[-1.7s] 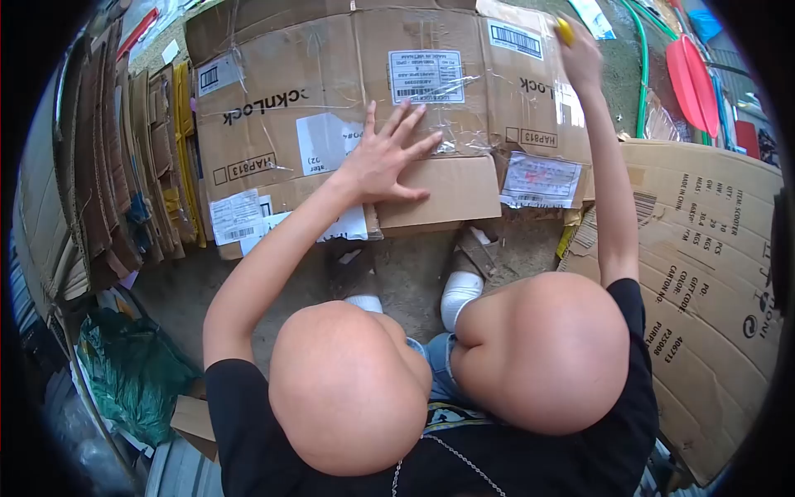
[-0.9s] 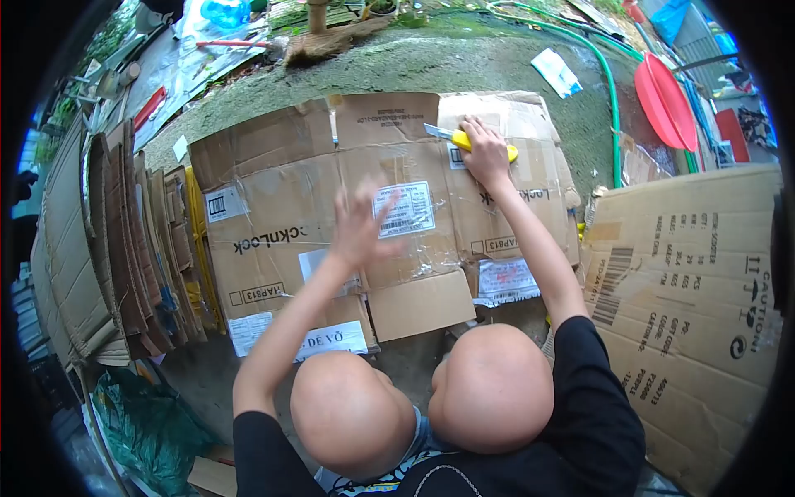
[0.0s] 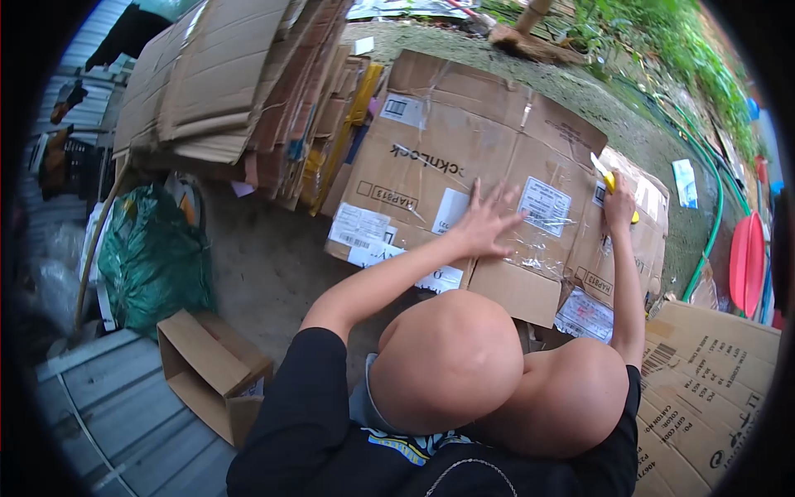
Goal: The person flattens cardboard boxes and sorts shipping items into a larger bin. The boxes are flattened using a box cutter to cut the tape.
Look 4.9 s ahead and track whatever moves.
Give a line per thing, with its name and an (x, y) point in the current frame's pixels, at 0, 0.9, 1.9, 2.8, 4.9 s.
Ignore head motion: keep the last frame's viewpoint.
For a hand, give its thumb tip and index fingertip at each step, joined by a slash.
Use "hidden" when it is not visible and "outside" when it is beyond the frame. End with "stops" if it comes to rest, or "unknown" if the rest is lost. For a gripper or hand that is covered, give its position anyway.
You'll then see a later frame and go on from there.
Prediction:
yellow box cutter: (610, 183) (589, 172) hidden hidden hidden
large flattened LocknLock carton: (497, 193) (510, 174) (651, 189) stops
left hand: (510, 253)/(526, 212) (491, 157)/(491, 126) outside/(180, 471) unknown
right hand: (608, 189)/(613, 174) (594, 174)/(590, 152) unknown

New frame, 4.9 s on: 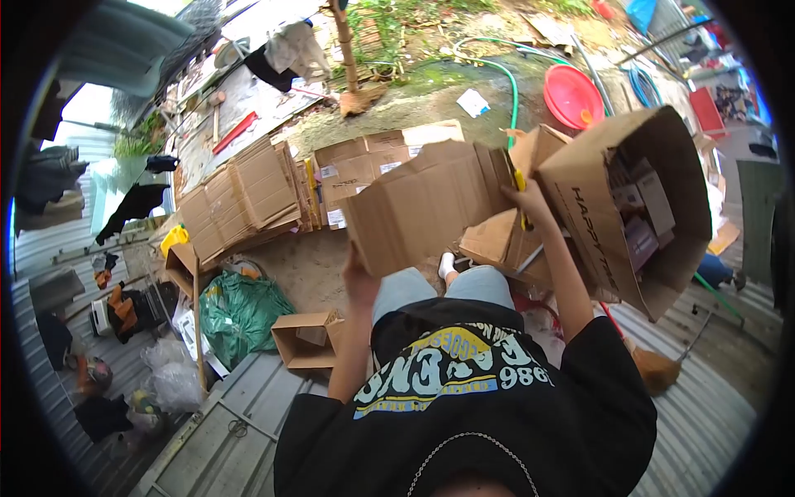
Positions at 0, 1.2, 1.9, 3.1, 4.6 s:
yellow box cutter: (520, 186) (392, 167) (530, 255) (714, 304) (500, 331)
plain brown cardboard sheet: (425, 205) (358, 187) stops
cardboard piece with yellow label: hidden hidden hidden (639, 241) (402, 182)
left hand: (371, 254)/(370, 238) (339, 366)/(345, 368) (323, 305)/(327, 307) (622, 188)/(619, 194) (400, 210)/(387, 220)
right hand: (502, 189)/(504, 183) (389, 168)/(382, 163) (530, 256)/(531, 247) (747, 307)/(742, 302) (496, 319)/(494, 325)

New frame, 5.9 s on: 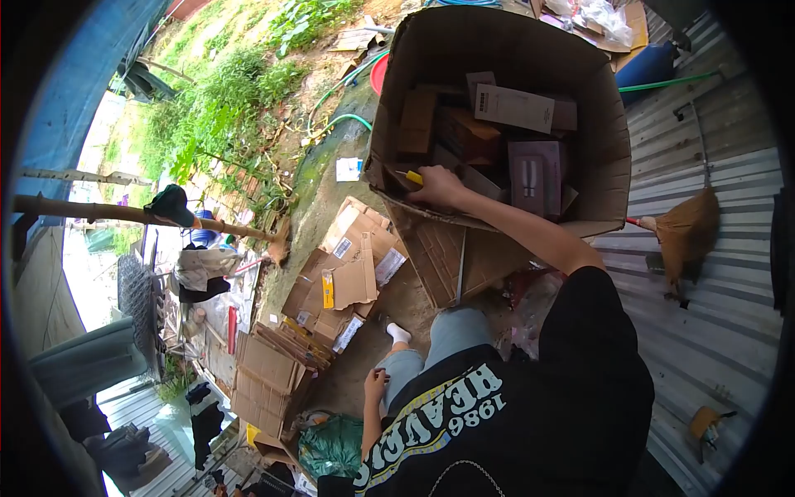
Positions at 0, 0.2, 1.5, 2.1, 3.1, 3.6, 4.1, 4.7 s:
yellow box cutter: (412, 178) (455, 143) (343, 301) (515, 211) (493, 181) (451, 193) (469, 173) (669, 104)
brown box with yellow tape: hidden hidden hidden hidden hidden hidden (465, 164) (596, 67)
large open Happy Time box: (499, 124) (499, 124) (499, 124) (499, 124) (506, 144) (499, 134) stops
left hand: (382, 371)/(384, 370) (382, 368)/(383, 366) (405, 451)/(411, 449) (375, 409)/(380, 408) (402, 417)/(401, 415) (490, 265)/(492, 241) (490, 273)/(495, 260) (508, 252)/(496, 225)
right hand: (417, 194)/(426, 183) (466, 158)/(466, 151) (340, 304)/(340, 296) (499, 215)/(499, 201) (486, 215)/(493, 208) (455, 203)/(458, 200) (440, 177)/(442, 176) (643, 95)/(634, 74)

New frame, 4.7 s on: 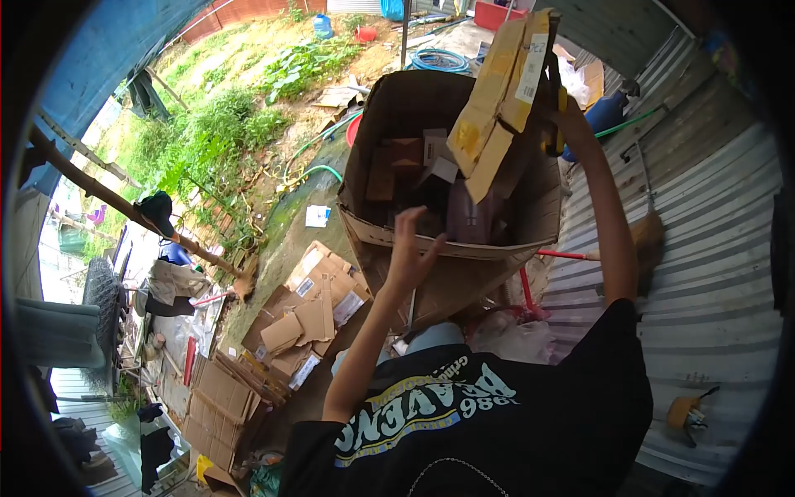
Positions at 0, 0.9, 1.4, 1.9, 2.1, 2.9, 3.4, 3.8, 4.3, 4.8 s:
yellow box cutter: (560, 114) (248, 322) (214, 363) (180, 376) (183, 379) (180, 388) (271, 329) (335, 332) (317, 307) (338, 286)
brown box with yellow tape: (503, 99) (259, 314) (252, 362) (220, 369) (216, 368) (245, 394) (266, 342) (327, 363) (309, 354) (319, 352)
left hand: (444, 243)/(434, 222) (252, 360)/(227, 350) (214, 395)/(201, 389) (184, 403)/(175, 400) (171, 406)/(164, 404) (174, 423)/(170, 420) (227, 422)/(228, 417) (290, 422)/(292, 421) (282, 396)/(285, 393) (270, 396)/(273, 394)
right hand: (537, 112)/(533, 100) (239, 337)/(244, 328) (208, 369)/(219, 360) (178, 382)/(188, 376) (185, 385)/(195, 380) (190, 402)/(180, 390) (257, 315)/(264, 316) (327, 315)/(331, 316) (306, 307)/(311, 304) (333, 292)/(337, 288)

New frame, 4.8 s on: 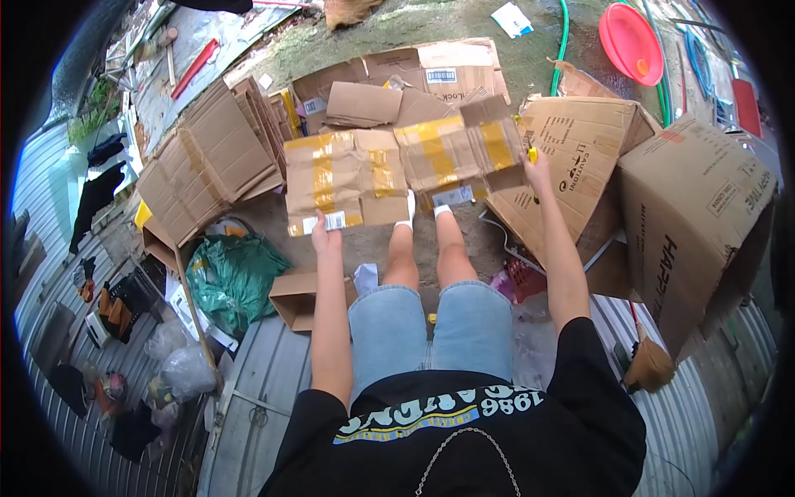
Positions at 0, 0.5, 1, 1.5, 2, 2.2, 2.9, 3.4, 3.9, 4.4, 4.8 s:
yellow box cutter: (532, 154) (521, 167) (521, 296) (501, 301) (499, 296) (522, 306) (690, 367) (690, 260) (709, 280) (727, 408) (731, 420)
brown box with yellow tape: (400, 164) (415, 100) stops
left hand: (315, 210)/(318, 206) (336, 211)/(328, 223) (313, 287)/(306, 282) (286, 294)/(286, 289) (281, 321)/(283, 316) (307, 332)/(308, 327) (351, 279)/(358, 264) (405, 290)/(405, 280) (594, 280)/(594, 271) unknown
right hand: (519, 152)/(525, 151) (512, 166)/(522, 156) (512, 298)/(517, 293) (492, 303)/(493, 300) (489, 299)/(491, 295) (512, 312)/(514, 308) (689, 363)/(697, 362) (683, 267)/(691, 262) (705, 284)/(710, 281) (738, 397)/(736, 398) unknown

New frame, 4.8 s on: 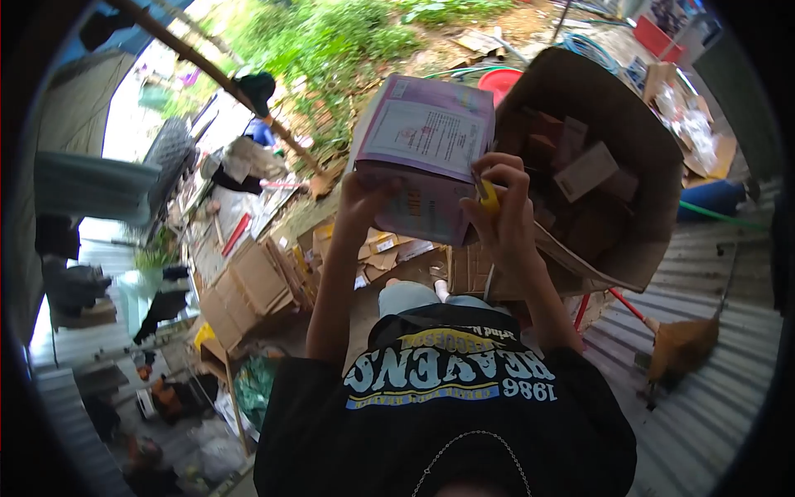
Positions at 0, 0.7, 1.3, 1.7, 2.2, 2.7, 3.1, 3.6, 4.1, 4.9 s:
yellow box cutter: (487, 195) (308, 292) (277, 354) (321, 367) (387, 334) (457, 293) (449, 267) (440, 270) (435, 256) (434, 228)
purple printed box: (422, 152) (289, 313) (261, 373) (273, 369) (305, 360) (336, 310) (330, 289) (312, 255) (335, 277) (372, 247)
left hand: (400, 185)/(399, 173) (296, 306)/(290, 301) (283, 378)/(283, 376) (296, 382)/(296, 382) (231, 408)/(230, 399) (275, 389)/(275, 383) (261, 369)/(258, 358) (250, 304)/(251, 296) (276, 315)/(273, 310) (312, 269)/(309, 266)
right hand: (466, 191)/(489, 170) (320, 304)/(313, 295) (280, 369)/(278, 345) (296, 349)/(297, 336) (389, 282)/(386, 269) (441, 272)/(437, 283) (436, 249)/(431, 257) (421, 238)/(418, 252) (432, 237)/(428, 241) (432, 215)/(432, 218)

